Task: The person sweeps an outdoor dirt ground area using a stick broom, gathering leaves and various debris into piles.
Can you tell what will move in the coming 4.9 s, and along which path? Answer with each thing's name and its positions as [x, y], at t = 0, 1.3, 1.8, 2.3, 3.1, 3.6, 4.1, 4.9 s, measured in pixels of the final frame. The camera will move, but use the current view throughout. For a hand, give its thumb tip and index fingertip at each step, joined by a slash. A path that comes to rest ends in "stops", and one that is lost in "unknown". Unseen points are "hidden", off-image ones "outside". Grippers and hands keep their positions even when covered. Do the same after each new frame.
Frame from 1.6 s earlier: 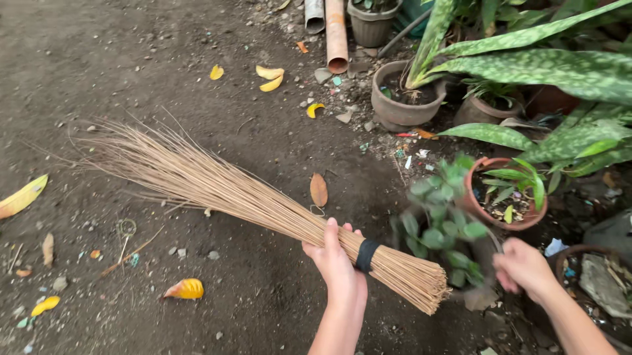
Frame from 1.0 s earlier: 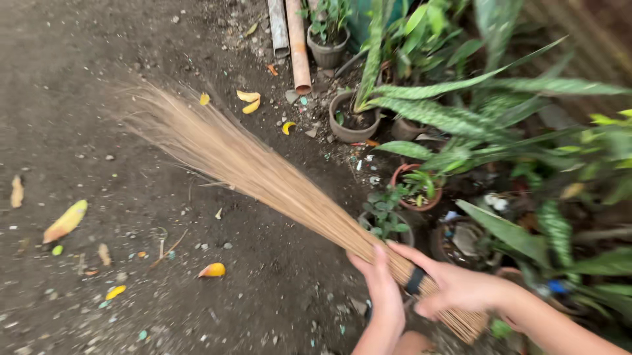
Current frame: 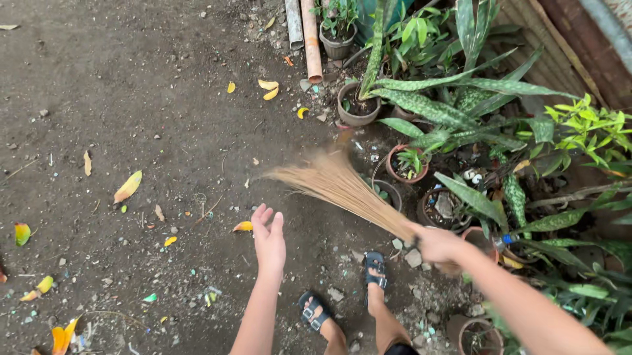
stick broom with black band: [357, 200] [313, 195] [349, 174] [332, 173] [305, 122] [310, 162] [244, 205] [101, 229]
left hand: [279, 216]/[263, 207] [266, 216]/[252, 203] [236, 233]/[228, 219] [233, 218]/[227, 206] [236, 200]/[227, 191] [239, 205]/[231, 197] [202, 258]/[193, 249] [164, 280]/[195, 263]
right hand: [428, 253]/[402, 221] [357, 258]/[352, 221] [348, 217]/[355, 191] [366, 235]/[365, 200] [308, 164]/[315, 142] [322, 235]/[331, 201] [338, 290]/[315, 239] [190, 263]/[203, 259]

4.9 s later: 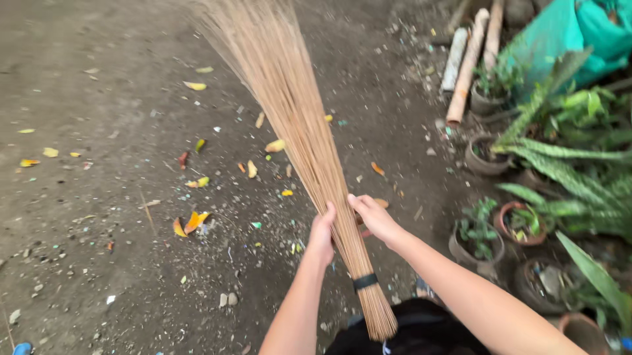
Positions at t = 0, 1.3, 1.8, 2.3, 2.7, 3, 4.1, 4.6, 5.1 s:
stick broom with black band: [311, 153] [356, 169] [349, 195] [342, 185] [451, 239] [402, 246] [309, 246] [338, 215] [272, 254]
left hand: [330, 203]/[346, 206] [370, 214]/[372, 217] [353, 223]/[356, 224] [356, 224]/[352, 216] [366, 260]/[353, 243] [324, 295]/[312, 276] [269, 277]/[260, 264] [216, 283]/[205, 274] [208, 285]/[196, 278]
right hand: [352, 199]/[350, 207] [373, 205]/[384, 205] [392, 199]/[398, 208] [383, 305]/[394, 244] [435, 325]/[462, 289] [376, 289]/[385, 267] [371, 350]/[354, 287] [382, 240]/[373, 225] [353, 299]/[327, 266]

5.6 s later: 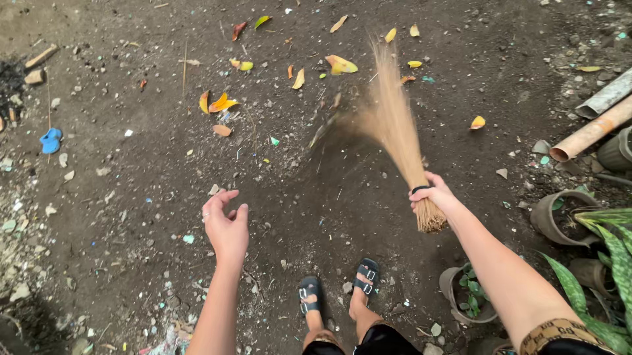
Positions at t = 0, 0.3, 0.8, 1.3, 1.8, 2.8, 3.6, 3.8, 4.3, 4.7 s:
stick broom with black band: [403, 146] [371, 152] [356, 173] [319, 167] [246, 230] [209, 195] [171, 173] [78, 260] [259, 147] [89, 182]
left hand: [243, 206]/[235, 193] [233, 202]/[226, 190] [204, 199]/[195, 184] [193, 200]/[184, 186] [137, 222]/[127, 210] [81, 184]/[73, 173] [33, 190]/[24, 182] outside outside outside
right hand: [415, 199]/[421, 176] [372, 238]/[385, 204] [368, 213]/[372, 208] [325, 254]/[342, 206] [284, 273]/[287, 266] [248, 233]/[252, 232] [179, 267]/[203, 230] [123, 302]/[134, 277] [259, 180]/[264, 179] [121, 241]/[141, 212]

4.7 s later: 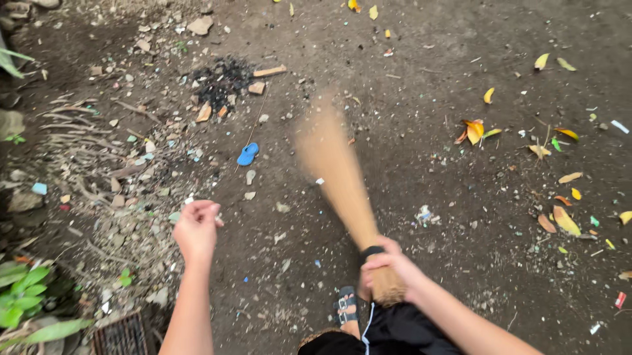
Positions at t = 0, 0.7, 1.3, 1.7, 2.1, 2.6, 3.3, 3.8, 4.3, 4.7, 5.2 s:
stick broom with black band: [346, 197] [469, 131] [302, 130] [377, 112] [297, 155] [339, 129] [348, 101] [417, 119] [339, 131] [432, 61] [374, 57]
left hand: [215, 203]/[214, 208] [248, 132]/[246, 137] [212, 121]/[209, 119] [206, 131]/[205, 127] [228, 130]/[229, 125] [219, 136]/[215, 130] [214, 116]/[212, 108] [260, 106]/[262, 97] [293, 88]/[293, 80] [296, 86]/[297, 79] [287, 15]/[285, 15]
right hand: [371, 264]/[374, 237] [439, 166]/[440, 168] [329, 150]/[326, 157] [353, 162]/[358, 158] [324, 189]/[323, 185] [343, 184]/[353, 174] [336, 157]/[351, 146] [394, 162]/[411, 156] [361, 162]/[357, 158] [400, 126]/[420, 119] [388, 87]/[387, 90]

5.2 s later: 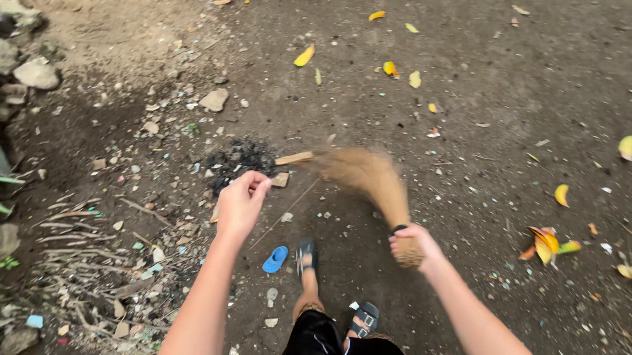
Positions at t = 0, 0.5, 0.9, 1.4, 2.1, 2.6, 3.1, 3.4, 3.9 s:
stick broom with black band: [380, 189] [306, 140] [425, 127] [300, 128] [464, 115] [310, 162] [465, 166] [349, 146] [159, 189]
left hand: [267, 185]/[265, 183] [268, 128]/[265, 121] [260, 127]/[257, 120] [267, 126]/[265, 120] [283, 124]/[281, 119] [277, 116]/[274, 107] [212, 166]/[208, 160] [137, 175]/[138, 177] outside
right hand: [399, 233]/[398, 229] [331, 197]/[336, 183] [428, 158]/[426, 161] [328, 172]/[326, 162] [433, 161]/[431, 162] [341, 204]/[339, 195] [483, 194]/[470, 196] [373, 186]/[354, 190] [212, 210]/[210, 199]

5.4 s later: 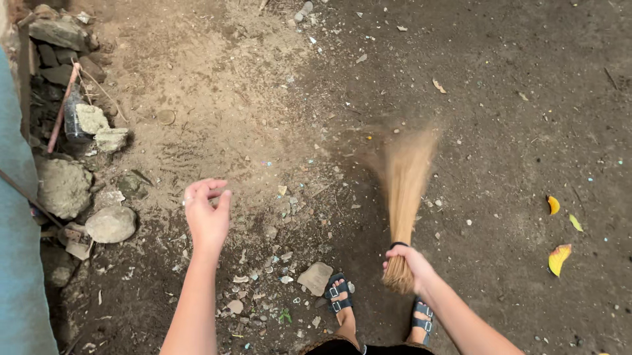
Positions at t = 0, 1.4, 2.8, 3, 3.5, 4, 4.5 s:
stick broom with black band: [405, 197] [439, 270] [480, 234] [378, 218] [511, 256] [458, 261] [441, 228]
left hand: [228, 193]/[225, 185] [286, 273]/[285, 266] [290, 234]/[291, 227] [302, 216]/[304, 208] [344, 245]/[345, 237] [350, 236]/[350, 228] [331, 209]/[333, 201]
right hand: [390, 253]/[388, 255] [419, 353]/[419, 349] [416, 298]/[421, 293] [392, 301]/[391, 297] [462, 326]/[459, 327] [451, 329]/[460, 323] [440, 274]/[436, 277]

